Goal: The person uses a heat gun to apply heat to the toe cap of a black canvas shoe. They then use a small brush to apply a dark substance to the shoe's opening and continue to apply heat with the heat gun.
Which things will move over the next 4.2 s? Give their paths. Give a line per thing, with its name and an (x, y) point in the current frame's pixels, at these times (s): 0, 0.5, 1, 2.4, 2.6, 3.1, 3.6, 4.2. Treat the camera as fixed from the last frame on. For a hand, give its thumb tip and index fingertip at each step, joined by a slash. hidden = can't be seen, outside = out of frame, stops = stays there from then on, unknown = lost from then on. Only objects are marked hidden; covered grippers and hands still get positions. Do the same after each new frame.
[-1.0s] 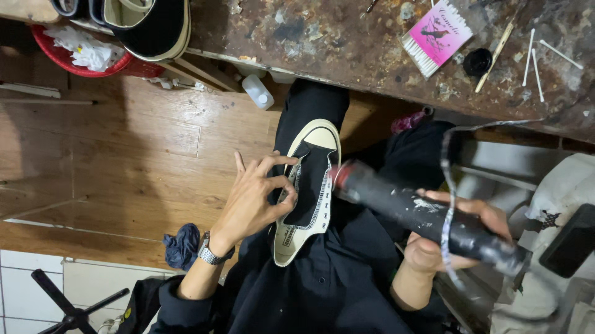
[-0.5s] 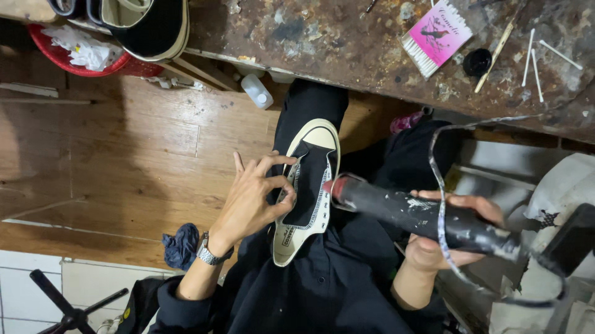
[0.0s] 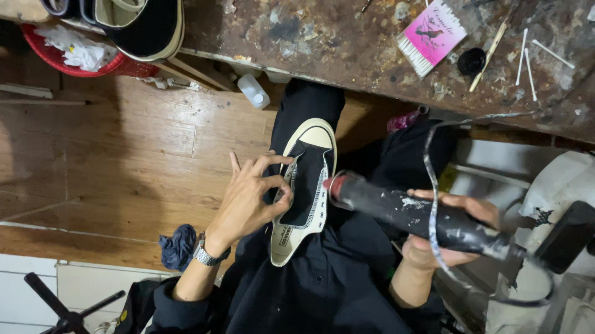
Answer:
black heat gun with red nozzle: (420, 216) (421, 212) (419, 213) (418, 209) (458, 206) outside outside outside
right hand: (417, 243)/(470, 208) (420, 239)/(473, 208) (419, 235)/(474, 207) (413, 230)/(472, 207) (458, 229)/(530, 217) outside outside outside

